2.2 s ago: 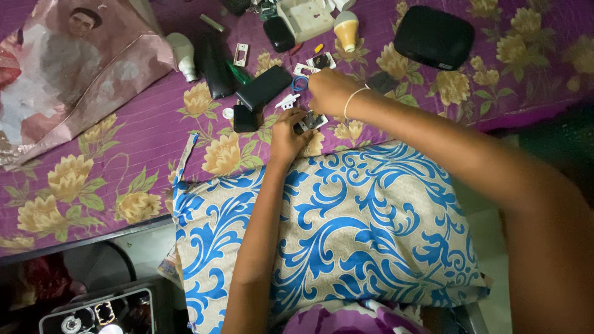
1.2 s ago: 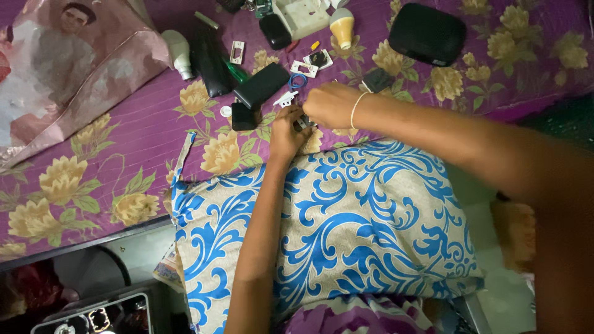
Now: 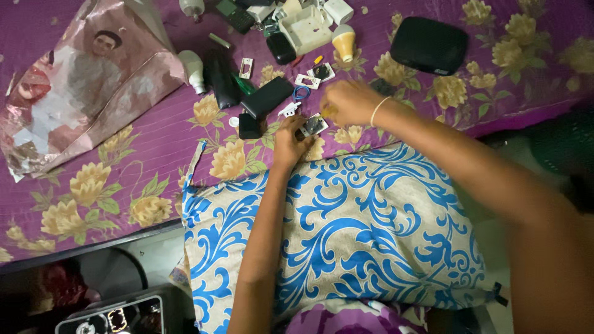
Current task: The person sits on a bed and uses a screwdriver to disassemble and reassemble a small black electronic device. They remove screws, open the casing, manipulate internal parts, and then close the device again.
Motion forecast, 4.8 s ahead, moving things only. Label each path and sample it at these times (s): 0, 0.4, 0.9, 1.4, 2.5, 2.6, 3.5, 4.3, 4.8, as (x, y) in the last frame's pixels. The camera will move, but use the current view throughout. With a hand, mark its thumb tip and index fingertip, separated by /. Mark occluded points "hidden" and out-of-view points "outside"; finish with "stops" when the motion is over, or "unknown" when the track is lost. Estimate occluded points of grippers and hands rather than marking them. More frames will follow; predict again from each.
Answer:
white switch module with black interior: (312, 127) (316, 122) (317, 123) (312, 120) (313, 121) (314, 120) (316, 119) (322, 122) (322, 126)
yellow-handled screwdriver: (328, 112) (336, 90) (318, 111) stops
left hand: (314, 137)/(307, 118) (307, 132)/(314, 119) (310, 133)/(314, 123) (313, 127)/(306, 114) (304, 126)/(309, 120) (305, 124)/(308, 120) (312, 113)/(306, 107) (319, 119)/(317, 113) (314, 120)/(314, 120)
right hand: (328, 115)/(324, 110) (336, 100)/(337, 90) (321, 129)/(312, 113) (317, 128)/(314, 111) (317, 129)/(311, 109) (317, 130)/(312, 109) (316, 128)/(317, 106) stops

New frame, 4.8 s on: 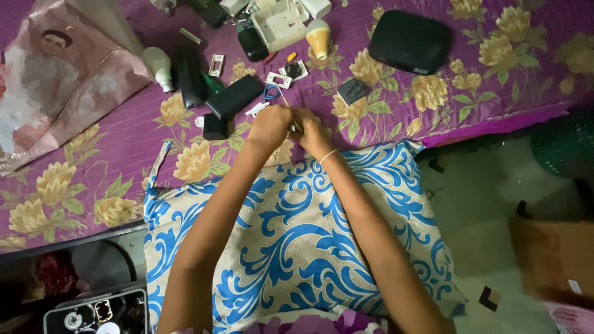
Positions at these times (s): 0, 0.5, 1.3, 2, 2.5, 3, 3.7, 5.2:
white switch module with black interior: (293, 128) (291, 128) (281, 125) (280, 124) (280, 124) (280, 125) stops
yellow-handled screwdriver: (291, 113) (291, 113) (318, 105) (305, 104) (305, 107) (303, 106) (302, 104) (281, 98)
left hand: (284, 122)/(285, 122) (284, 121)/(287, 119) (285, 130)/(278, 119) (283, 130)/(278, 118) (283, 129)/(279, 118) (284, 129)/(279, 118) (285, 128)/(279, 118) (287, 104)/(278, 88)
right hand: (289, 132)/(289, 111) (289, 136)/(285, 108) (307, 109)/(306, 101) (289, 107)/(301, 106) (286, 107)/(299, 113) (284, 108)/(297, 117) (284, 106)/(297, 116) (287, 114)/(287, 108)

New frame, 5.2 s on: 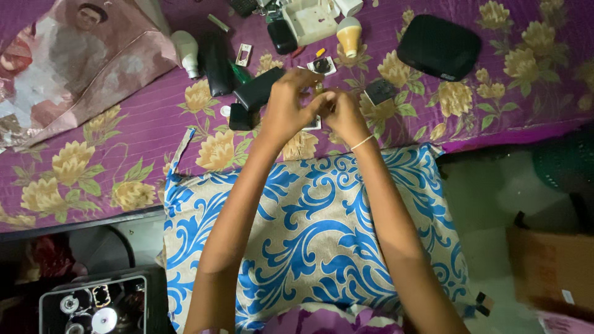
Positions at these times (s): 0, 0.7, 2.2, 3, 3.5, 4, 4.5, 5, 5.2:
left hand: (329, 95)/(321, 78) (332, 91)/(318, 71) (322, 84)/(319, 68) (327, 79)/(319, 74) (331, 82)/(332, 65) (332, 84)/(332, 68) (321, 87)/(326, 75) (326, 88)/(326, 76) (328, 86)/(327, 75)
right hand: (316, 106)/(317, 101) (310, 108)/(313, 99) (315, 103)/(315, 90) (319, 98)/(322, 93) (318, 95)/(324, 90) (318, 95)/(323, 92) (319, 101)/(319, 86) stops

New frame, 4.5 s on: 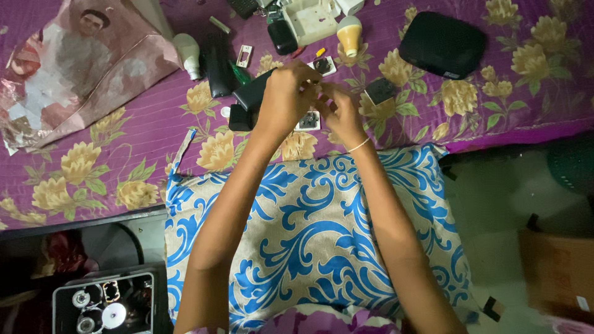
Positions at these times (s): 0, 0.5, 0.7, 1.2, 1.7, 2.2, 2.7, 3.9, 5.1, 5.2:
left hand: (315, 88)/(319, 77) (319, 89)/(319, 78) (321, 88)/(320, 77) (321, 87)/(321, 76) (327, 87)/(322, 78) (324, 85)/(322, 77) (325, 85)/(321, 78) (322, 93)/(326, 84) (306, 142)/(303, 115) (309, 139)/(303, 115)
right hand: (315, 102)/(316, 88) (318, 99)/(317, 88) (317, 98)/(318, 86) (318, 100)/(318, 87) (319, 101)/(319, 89) (319, 100)/(319, 88) (317, 100)/(319, 87) (319, 99)/(316, 83) (324, 107)/(325, 106) (321, 113)/(324, 111)

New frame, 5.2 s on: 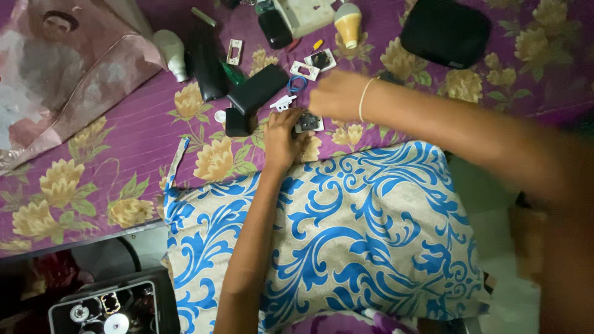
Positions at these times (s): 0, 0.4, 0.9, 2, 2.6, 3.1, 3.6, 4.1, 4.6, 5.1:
yellow-handled screwdriver: hidden hidden hidden (339, 113) (338, 113) (337, 114) (331, 110) (334, 110) (340, 107) (348, 105)
right hand: (325, 110)/(328, 107) (329, 116)/(325, 111) (327, 114)/(333, 110) (344, 122)/(338, 112) (349, 121)/(339, 113) (348, 122)/(344, 113) (350, 112)/(350, 105) (345, 113)/(345, 113) (343, 114)/(340, 111) (335, 110)/(340, 118)

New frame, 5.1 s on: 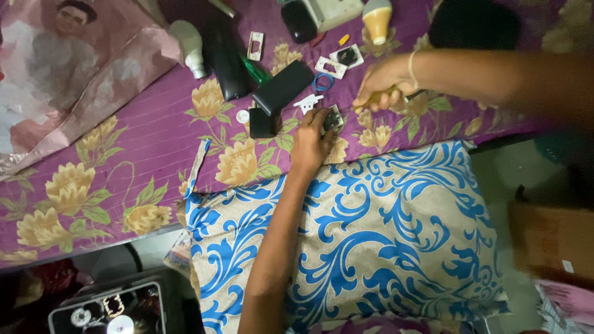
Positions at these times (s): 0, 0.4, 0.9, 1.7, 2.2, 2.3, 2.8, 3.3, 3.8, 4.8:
yellow-handled screwdriver: (368, 101) hidden hidden hidden (351, 109) (356, 98) (353, 105) (351, 110) (347, 110) (359, 114)
right hand: (354, 106)/(358, 114) (356, 107)/(357, 104) (366, 108)/(368, 96) (362, 109)/(372, 106) (365, 113)/(371, 106) (370, 107)/(365, 88) (376, 112)/(365, 100) (367, 115)/(365, 109) (361, 113)/(352, 109) (385, 121)/(372, 112)

